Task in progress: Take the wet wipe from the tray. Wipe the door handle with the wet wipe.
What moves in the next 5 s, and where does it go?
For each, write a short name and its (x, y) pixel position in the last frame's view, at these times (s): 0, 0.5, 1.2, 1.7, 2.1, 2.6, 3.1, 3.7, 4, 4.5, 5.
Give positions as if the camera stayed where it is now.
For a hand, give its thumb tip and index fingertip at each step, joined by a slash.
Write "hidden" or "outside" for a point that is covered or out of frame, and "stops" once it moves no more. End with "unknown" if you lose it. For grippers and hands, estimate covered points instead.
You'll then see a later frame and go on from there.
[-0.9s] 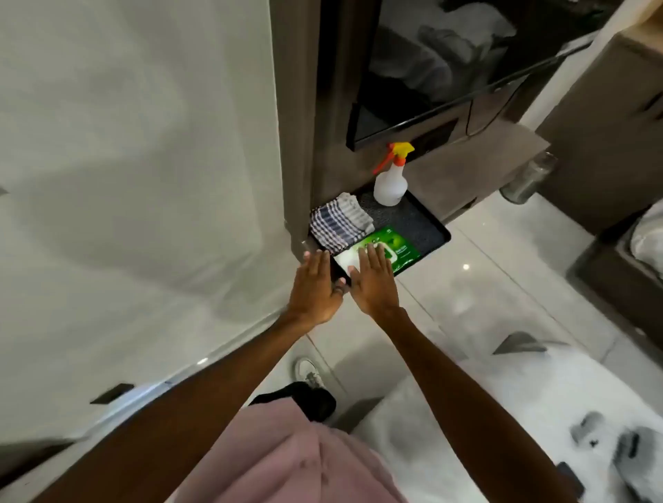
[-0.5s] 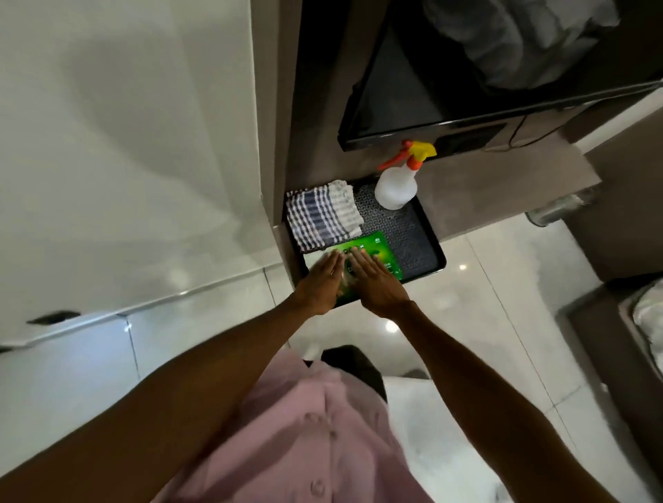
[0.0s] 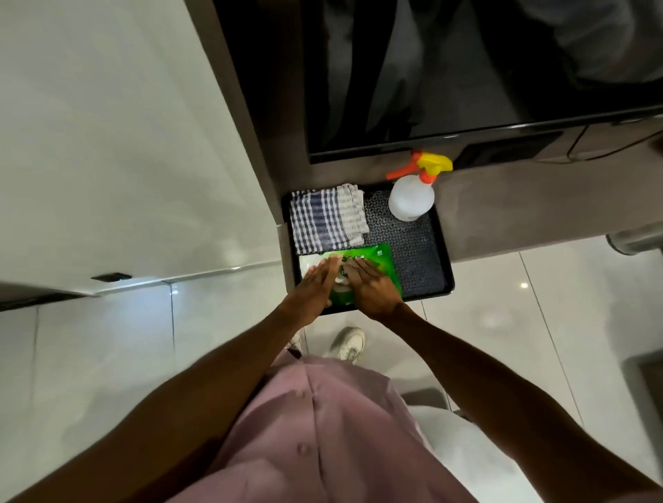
white wet wipe: hidden hidden (361, 257) (368, 251) (278, 264) outside outside outside outside outside outside
left hand: (323, 297)/(335, 257) (326, 307)/(328, 243) (334, 294)/(329, 244) (347, 289)/(337, 281) (267, 257)/(279, 257) outside outside outside outside outside outside
right hand: (360, 291)/(355, 271) (360, 256)/(360, 255) (376, 259)/(377, 256) (381, 252)/(377, 251) (287, 256)/(285, 257) outside outside outside outside outside outside

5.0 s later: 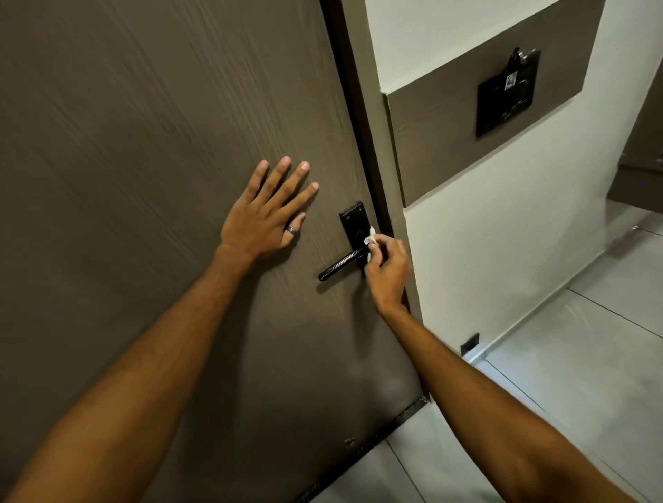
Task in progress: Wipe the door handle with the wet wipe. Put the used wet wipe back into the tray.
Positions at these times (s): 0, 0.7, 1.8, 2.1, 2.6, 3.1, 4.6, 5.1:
white wet wipe: (370, 242) (360, 255) (363, 247) (329, 264) (365, 246) (339, 265) outside outside
left hand: (304, 212)/(313, 174) (303, 213)/(313, 175) (303, 212)/(313, 175) (302, 213)/(312, 175) (301, 213)/(311, 176) (305, 223)/(314, 187) outside outside
right hand: (373, 246)/(372, 239) (368, 256)/(368, 251) (368, 252)/(369, 245) (343, 278)/(339, 267) (373, 252)/(371, 245) (349, 274)/(348, 268) outside outside

